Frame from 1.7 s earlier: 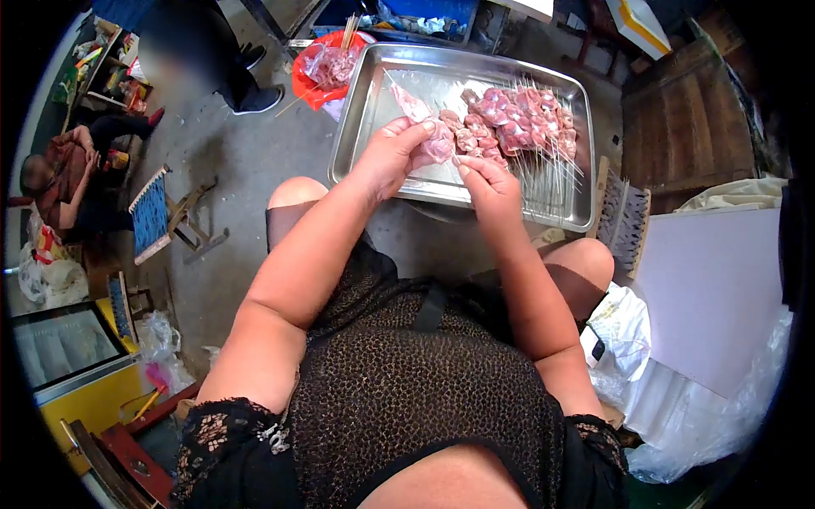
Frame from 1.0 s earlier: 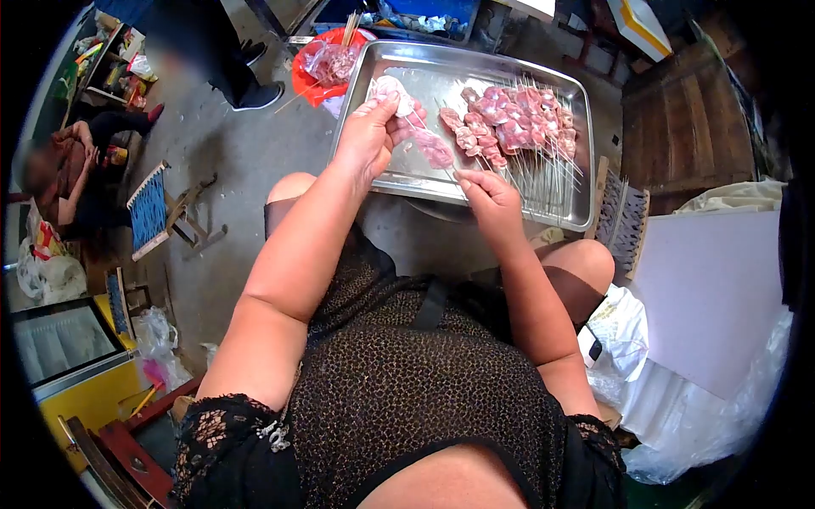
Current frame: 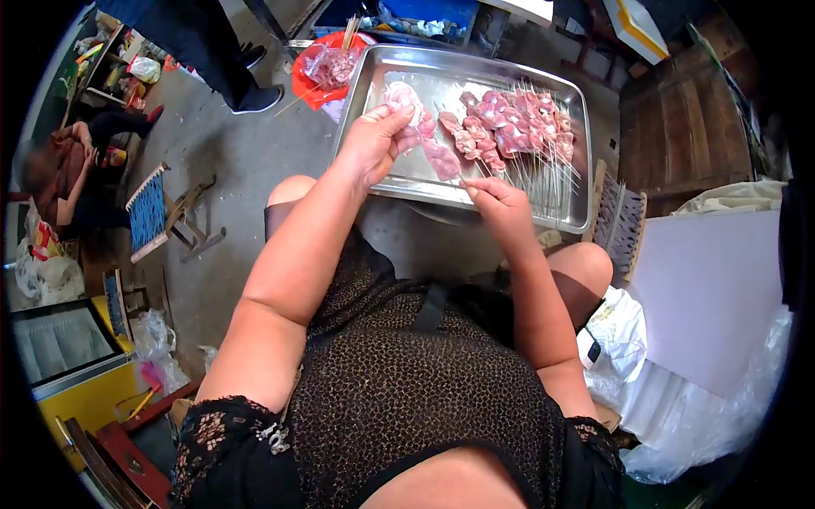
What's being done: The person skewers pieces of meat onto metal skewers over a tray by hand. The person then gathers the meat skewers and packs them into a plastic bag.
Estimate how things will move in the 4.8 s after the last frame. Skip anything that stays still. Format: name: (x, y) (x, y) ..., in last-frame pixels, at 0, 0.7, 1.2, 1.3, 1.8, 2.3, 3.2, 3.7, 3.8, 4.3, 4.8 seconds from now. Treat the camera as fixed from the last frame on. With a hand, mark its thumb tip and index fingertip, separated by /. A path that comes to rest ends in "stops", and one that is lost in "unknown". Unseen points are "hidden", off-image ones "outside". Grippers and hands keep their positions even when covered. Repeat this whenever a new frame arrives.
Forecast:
right hand: (472, 193)/(467, 185) (464, 182)/(459, 172) (465, 182)/(460, 176) (465, 183)/(461, 176) (463, 181)/(459, 175) (470, 185)/(467, 178) (465, 191)/(463, 184) (449, 179)/(450, 168) (441, 186)/(444, 164) (437, 188)/(424, 185) (438, 198)/(427, 195)

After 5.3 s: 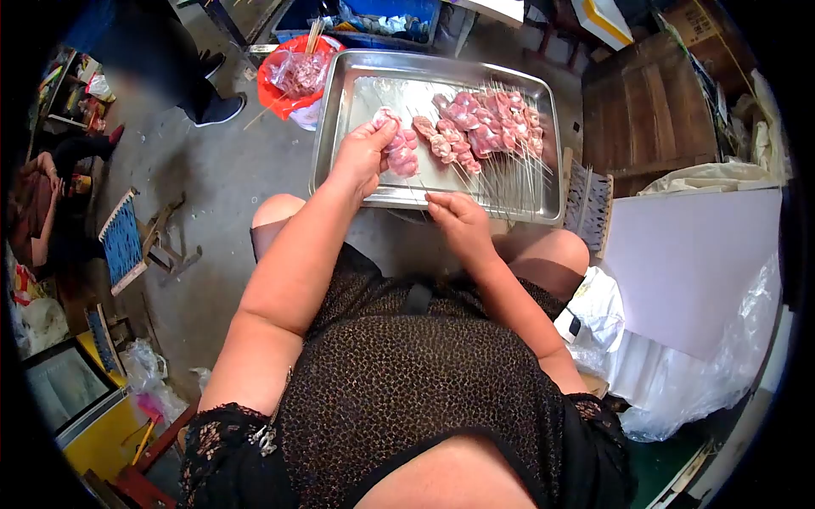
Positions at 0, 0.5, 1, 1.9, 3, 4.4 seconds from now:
metal skewer with raw meat: (399, 145) (404, 152) (417, 143) (457, 141) stops
left hand: (393, 122)/(400, 124) (399, 127)/(407, 128) (424, 153)/(422, 142) (406, 149)/(395, 126) (353, 128)/(347, 109) (371, 136)/(366, 120)
right hand: (433, 209)/(430, 197) (428, 216)/(420, 211) (439, 208)/(431, 206) (592, 243)/(592, 240) (761, 360)/(762, 358) (771, 320)/(771, 318)

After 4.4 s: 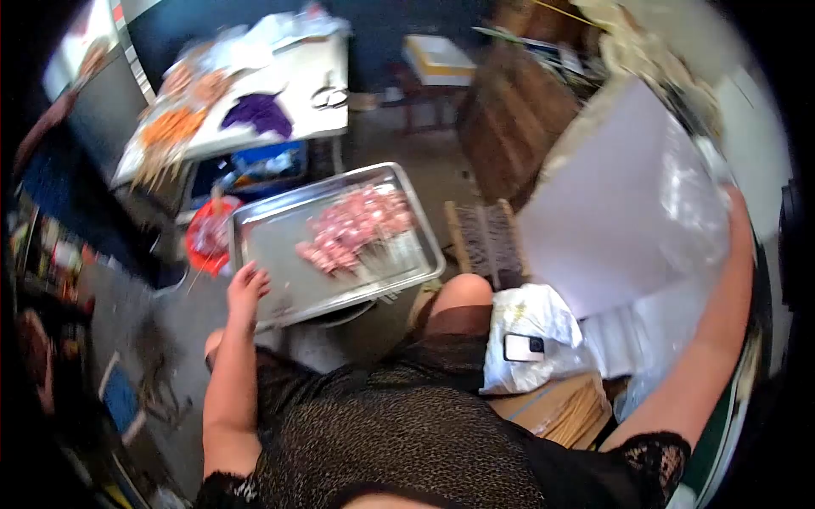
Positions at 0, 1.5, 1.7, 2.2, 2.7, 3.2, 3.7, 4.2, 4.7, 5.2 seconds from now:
stack of clear plastic bags: (688, 191) (695, 194) (693, 188) (697, 185) (699, 200) (701, 199) (702, 210) (691, 225) (682, 238) (683, 206)
right hand: (716, 186)/(715, 185) (723, 174)/(730, 170) (725, 154)/(734, 175) (693, 235)/(710, 248) (761, 194)/(766, 182) (747, 161)/(747, 168) (688, 222)/(692, 224) (631, 283)/(636, 290) (721, 210)/(736, 195) (712, 222)/(721, 232)

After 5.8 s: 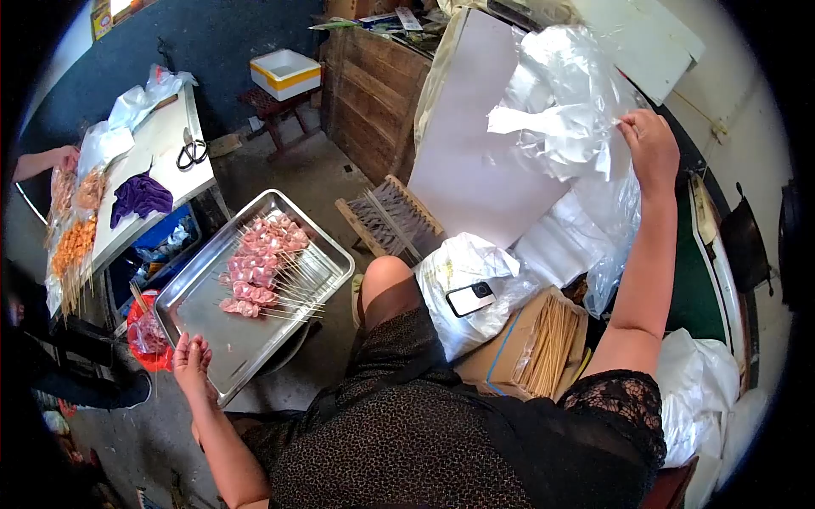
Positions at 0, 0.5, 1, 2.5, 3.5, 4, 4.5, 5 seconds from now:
clear plastic bag: (579, 121) (568, 167) (522, 159) (347, 299) (246, 408) (244, 429) (234, 419) (224, 431)
stack of clear plastic bags: (563, 102) (562, 110) (513, 151) stops
left hand: (192, 344)/(185, 333) (191, 345)/(186, 335) (192, 345)/(186, 334) (314, 359)/(302, 315) (213, 390)/(234, 385) (283, 420)/(268, 421) (250, 415)/(248, 426) (287, 422)/(247, 378)
right hand: (623, 125)/(629, 116) (552, 227)/(573, 230) (576, 174)/(583, 168) (328, 375)/(341, 361) (273, 363)/(277, 361) (284, 405)/(288, 404) (281, 359)/(282, 372) (288, 385)/(298, 379)

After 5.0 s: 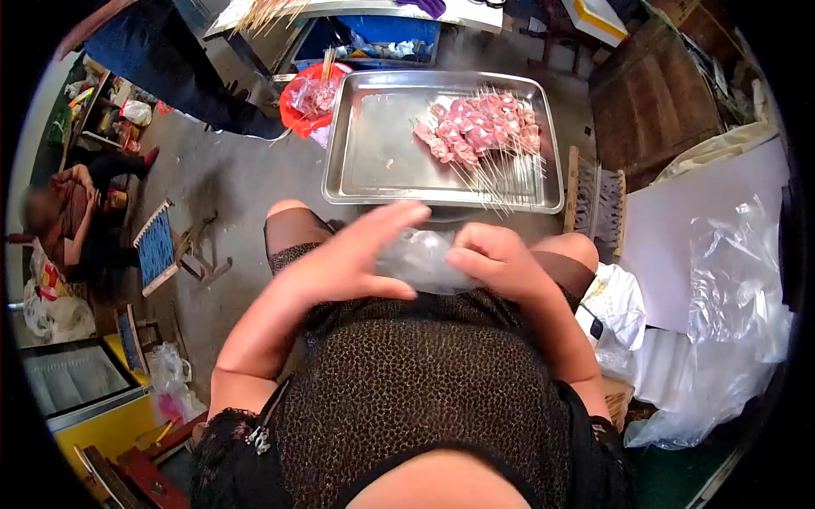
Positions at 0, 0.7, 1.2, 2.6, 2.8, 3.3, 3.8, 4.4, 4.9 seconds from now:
bunch of raw meat skewers: (463, 131) (463, 131) (463, 131) (438, 140) (430, 136) (425, 141) (423, 142) (413, 138) (422, 138)
clear plastic bag: (423, 257) (437, 238) (429, 199) stops
left hand: (411, 281)/(423, 209) (450, 218)/(454, 208) (471, 184)/(475, 196) (461, 176)/(458, 180) (457, 170)/(455, 173) (452, 171)/(454, 177) (447, 166)/(458, 176) (439, 168)/(440, 186) (447, 172)/(448, 191)
right hand: (453, 252)/(464, 256) (486, 171)/(486, 168) (501, 161)/(518, 154) (489, 168)/(496, 168) (497, 168)/(498, 172) (491, 160)/(497, 168) (445, 186)/(451, 185) (498, 161)/(502, 161) (517, 160)/(521, 149)

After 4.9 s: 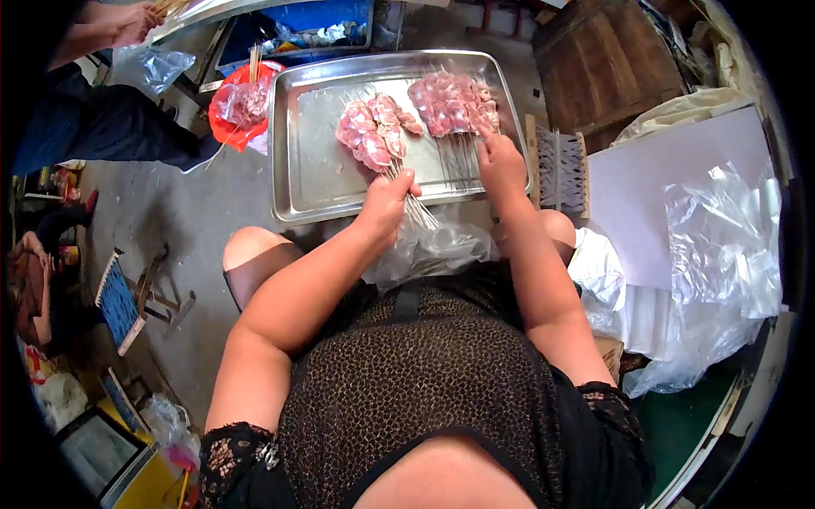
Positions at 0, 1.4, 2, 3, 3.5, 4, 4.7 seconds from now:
bunch of raw meat skewers: (372, 134) (435, 121) (430, 54) (405, 115) (419, 126) (421, 128) (406, 132)
clear plastic bag: (427, 251) (427, 251) (424, 272) (400, 263) stops
left hand: (410, 173)/(414, 194) (425, 258)/(389, 190) (421, 287)/(424, 279) (415, 279)/(419, 272) (416, 278)/(421, 270) (412, 278)/(413, 276) (420, 275)/(412, 272)
right hand: (482, 146)/(484, 133) (412, 175)/(396, 191) (428, 109)/(432, 118) (449, 144)/(455, 136) (485, 125)/(486, 123) (479, 93)/(478, 92) (442, 86)/(445, 83)

